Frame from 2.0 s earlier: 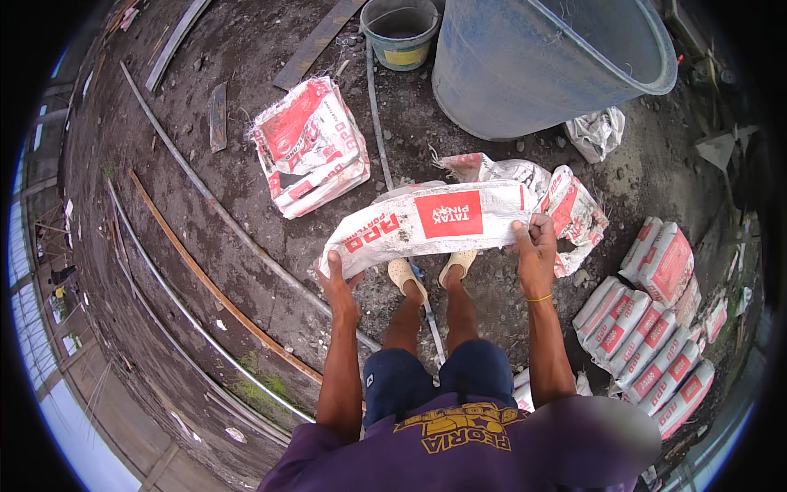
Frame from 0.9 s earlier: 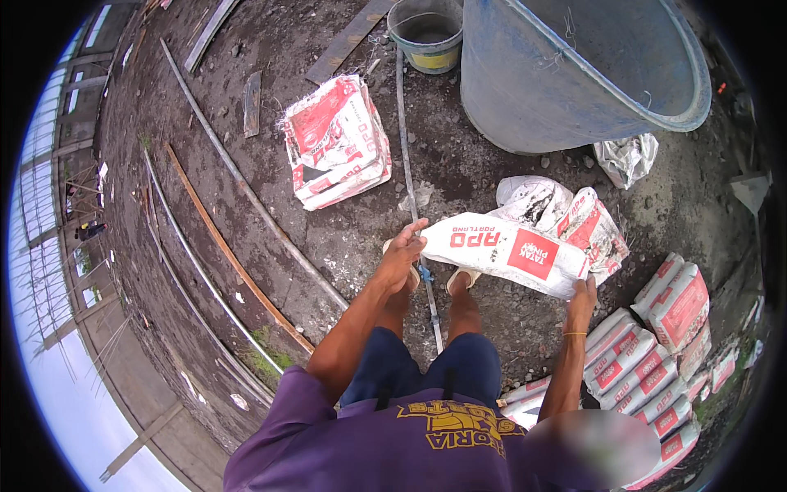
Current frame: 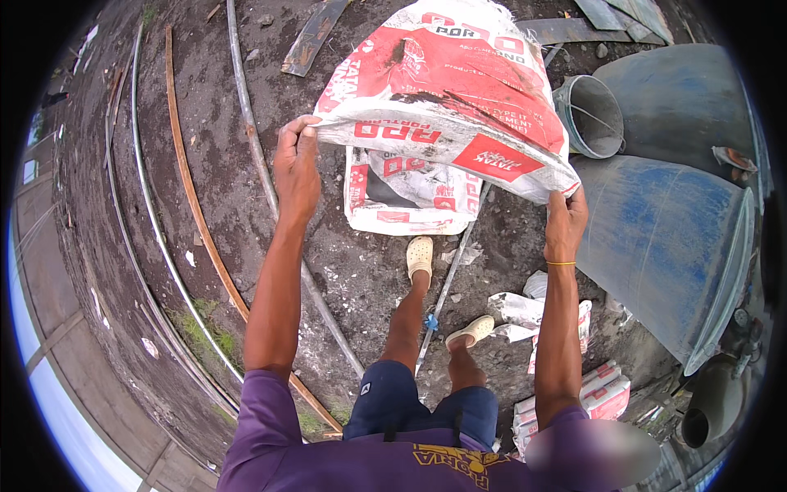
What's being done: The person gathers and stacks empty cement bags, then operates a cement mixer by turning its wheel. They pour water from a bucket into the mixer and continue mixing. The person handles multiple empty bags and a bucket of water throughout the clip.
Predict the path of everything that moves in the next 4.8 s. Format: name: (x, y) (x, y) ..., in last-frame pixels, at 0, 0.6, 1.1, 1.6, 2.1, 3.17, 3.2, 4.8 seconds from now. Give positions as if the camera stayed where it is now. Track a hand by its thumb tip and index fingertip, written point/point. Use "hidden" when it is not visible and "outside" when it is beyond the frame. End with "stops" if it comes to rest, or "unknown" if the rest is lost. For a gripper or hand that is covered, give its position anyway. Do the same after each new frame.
empty red and white cement bag: (443, 105) (417, 168) (429, 170) (429, 170) (429, 170) (429, 170) (429, 170) hidden
torn empty cement bag with a hole: (578, 326) (578, 326) (578, 326) (560, 336) (599, 396) (546, 202) (542, 190) (511, 240)
left hand: (311, 130)/(318, 123) (353, 232)/(355, 223) (438, 235)/(448, 219) (536, 379)/(539, 373) (589, 347)/(586, 324) (425, 130)/(435, 145) (393, 118)/(408, 131) (523, 325)/(531, 300)
right hand: (555, 189)/(556, 173) (467, 231)/(472, 219) (497, 326)/(503, 324) (528, 320)/(516, 321) (566, 411)/(569, 404) (673, 307)/(672, 292) (673, 290)/(671, 273) (537, 412)/(532, 410)

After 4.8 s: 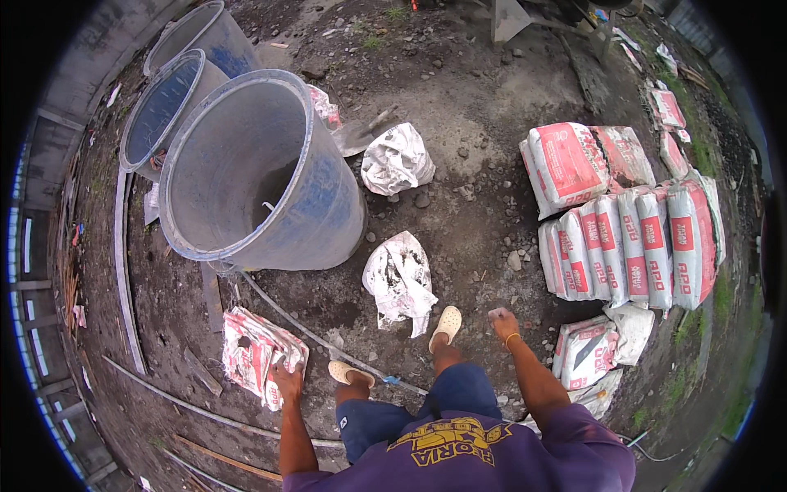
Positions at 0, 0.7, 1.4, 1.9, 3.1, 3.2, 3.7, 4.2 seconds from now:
crumpled dirty red and white cement bag: (323, 108) (323, 108) (323, 108) (323, 108) (323, 108) (323, 108) (312, 127) (294, 85)
left hand: (299, 365)/(282, 356) (371, 304)/(369, 304) (412, 113)/(407, 122) (420, 130)/(429, 144) (344, 138)/(344, 156) (333, 154)/(335, 174) (338, 176)/(343, 189) (304, 145)/(309, 150)
right hand: (490, 315)/(492, 317) (565, 297)/(562, 300) (581, 113)/(578, 121) (492, 11)/(498, 19) (329, 54)/(332, 54) (323, 74)/(323, 72) (309, 96)/(309, 94) (290, 58)/(289, 58)

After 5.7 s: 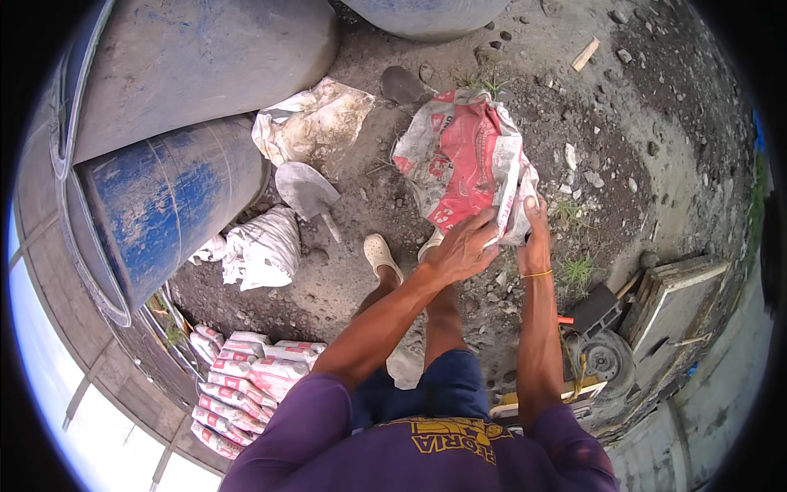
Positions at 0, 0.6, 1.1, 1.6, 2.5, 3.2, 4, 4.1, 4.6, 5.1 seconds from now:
crumpled dirty red and white cement bag: (467, 166) (456, 172) (450, 170) (437, 177) (269, 362) (232, 404) (140, 330) (131, 319) (101, 296) (101, 261)
stained white empty sack: (314, 123) (314, 123) (319, 126) (274, 115) (249, 313) (200, 397) (123, 305) (115, 291) (100, 263) (109, 229)
left hand: (489, 247)/(495, 227) (280, 147)/(265, 139) (269, 129)/(262, 125) (224, 146)/(220, 144) (255, 391)/(251, 382) (207, 419)/(203, 418) (240, 381)/(243, 379) (226, 373)/(230, 371) (133, 335)/(136, 334) (129, 316)/(130, 315)
right hand: (517, 201)/(522, 189) (511, 228)/(524, 218) (480, 221)/(498, 216) (454, 215)/(477, 198) (240, 357)/(235, 346) (190, 400)/(187, 393) (111, 330)/(107, 313) (103, 319)/(99, 306) (86, 305)/(84, 296) (88, 256)/(91, 245)

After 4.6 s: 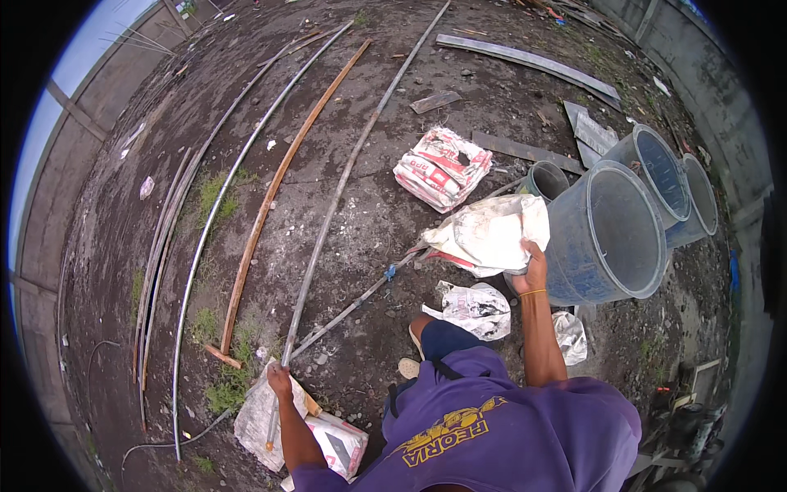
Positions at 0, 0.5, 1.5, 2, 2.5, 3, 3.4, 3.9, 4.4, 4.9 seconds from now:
crumpled dirty red and white cement bag: (461, 262) (476, 231) (426, 132) (408, 186) hidden hidden hidden hidden hidden hidden
stained white empty sack: (492, 231) (488, 216) (468, 137) (448, 182) (454, 169) (454, 169) (454, 169) (451, 172) (483, 149) (470, 153)
stack of empty cement bags: (443, 170) (443, 170) (443, 170) (443, 170) (443, 170) (443, 170) (443, 170) (448, 174) (454, 156) (465, 159)
left hand: (280, 363)/(284, 365) (287, 332)/(287, 331) (310, 163)/(307, 169) (283, 188)/(280, 190) (352, 146)/(355, 140) (389, 153)/(404, 129) (407, 174)/(433, 155) (415, 192)/(440, 180) (425, 148)/(447, 141) (432, 151)/(445, 154)
right hand: (523, 242)/(519, 231) (504, 208)/(515, 207) (452, 157)/(459, 161) (426, 207)/(425, 215) (426, 262)/(427, 280) (352, 366)/(339, 364) (407, 267)/(399, 274) (429, 221)/(429, 216) (446, 172)/(443, 171) (452, 175)/(452, 172)

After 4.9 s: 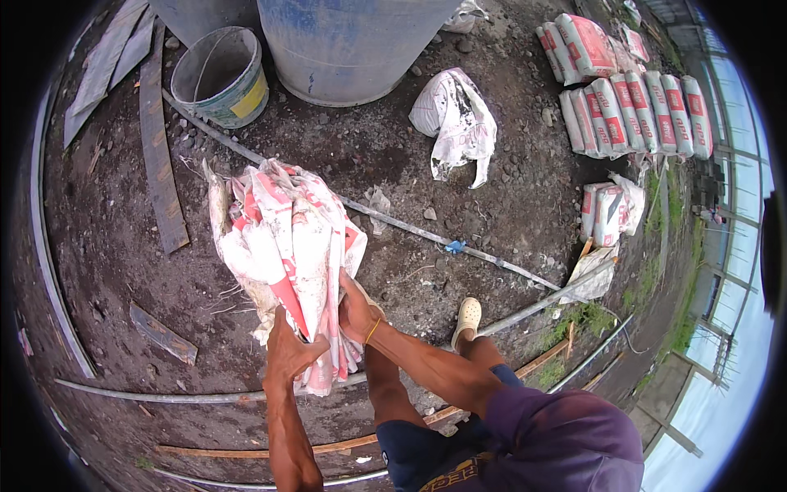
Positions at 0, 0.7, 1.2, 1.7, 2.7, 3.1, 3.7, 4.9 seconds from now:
stained white empty sack: (234, 252) (689, 226) (670, 380) (593, 490) (602, 460) (634, 433) (689, 339) (712, 201)
stack of empty cement bags: (289, 264) (694, 294) (667, 399) (608, 465) (608, 450) (635, 427) (684, 346) (710, 211)
left hand: (320, 337)/(291, 306) (686, 354)/(701, 303) (671, 409)/(668, 403) (648, 458)/(633, 458) (631, 448)/(621, 448) (647, 429)/(642, 429) (684, 355)/(685, 348) (718, 222)/(713, 214)
right hand: (341, 269)/(314, 269) (684, 345)/(682, 314) (660, 435)/(650, 420) unknown

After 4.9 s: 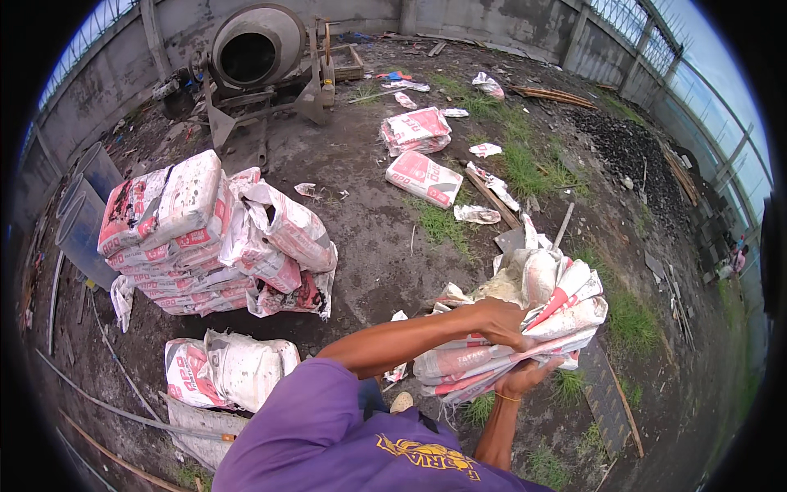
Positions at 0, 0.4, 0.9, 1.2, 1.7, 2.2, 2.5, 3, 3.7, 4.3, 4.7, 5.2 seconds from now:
stained white empty sack: (516, 280) (449, 152) (406, 102) (373, 85) (354, 74) (386, 103) (416, 124) (416, 124) (416, 124) (416, 124) (416, 124) hidden
stack of empty cement bags: (516, 322) (467, 190) (423, 129) (396, 106) (371, 95) (396, 112) (416, 135) (416, 135) (416, 135) (416, 135) (416, 135) hidden
left hand: (533, 355)/(521, 329) (462, 164)/(460, 150) (425, 87)/(414, 94) (401, 69)/(395, 71) (397, 56)/(389, 59) (433, 84)/(418, 81) (453, 123)/(446, 129) (420, 104)/(413, 111) (385, 71)/(381, 76) (343, 69)/(340, 76) (343, 65)/(338, 70) (330, 44)/(324, 47)
right hand: (563, 365)/(547, 327) (501, 174)/(483, 171) (447, 96)/(432, 101) (418, 69)/(401, 74) (406, 55)/(392, 59) (433, 81)/(424, 88) (449, 122)/(452, 130) (449, 114)/(449, 121) (445, 107)/(450, 113) (398, 81)/(400, 82) (362, 50)/(363, 53) (337, 31)/(336, 31)

